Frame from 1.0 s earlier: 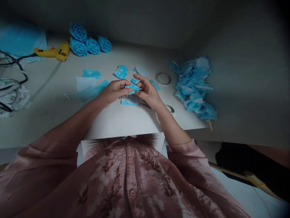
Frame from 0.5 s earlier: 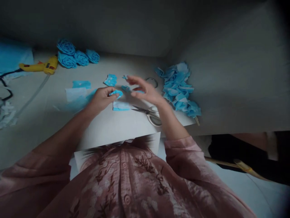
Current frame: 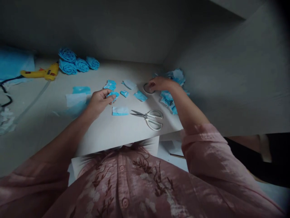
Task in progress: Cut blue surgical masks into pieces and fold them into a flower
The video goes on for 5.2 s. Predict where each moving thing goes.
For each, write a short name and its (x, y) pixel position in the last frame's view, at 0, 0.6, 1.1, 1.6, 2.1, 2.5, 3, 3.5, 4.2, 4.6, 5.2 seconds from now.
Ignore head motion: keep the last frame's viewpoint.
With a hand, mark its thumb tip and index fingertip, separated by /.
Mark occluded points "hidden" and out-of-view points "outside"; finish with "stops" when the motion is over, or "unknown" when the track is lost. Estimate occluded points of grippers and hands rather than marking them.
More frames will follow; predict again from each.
folded blue mask piece: (114, 94) (117, 103) (118, 101) (116, 99) (108, 89) (105, 96) (112, 102) (113, 104) (108, 98) (111, 109) (107, 96)
thin white tape roll: (149, 88) (131, 99) (121, 89) (122, 91) (112, 82) (110, 88) (114, 92) (119, 95) (116, 94) (125, 105) (147, 88)
white-handled scissors: (148, 117) (148, 117) (148, 117) (148, 117) (147, 117) (151, 106) (132, 100) (133, 100) (145, 114) (146, 118) (146, 118)
left hand: (116, 97)/(114, 98) (122, 104)/(115, 104) (120, 102)/(120, 102) (117, 100)/(116, 101) (110, 92)/(108, 92) (109, 97)/(106, 98) (114, 103)/(112, 103) (115, 105)/(114, 106) (113, 101)/(109, 101) (115, 109)/(111, 109) (112, 96)/(107, 98)
right hand: (151, 89)/(148, 88) (138, 100)/(137, 100) (128, 93)/(129, 91) (139, 89)/(136, 89) (152, 123)/(148, 115) (148, 115)/(148, 101) (127, 106)/(131, 93) (127, 106)/(130, 97) (148, 119)/(146, 110) (135, 102)/(129, 103) (142, 105)/(139, 103)

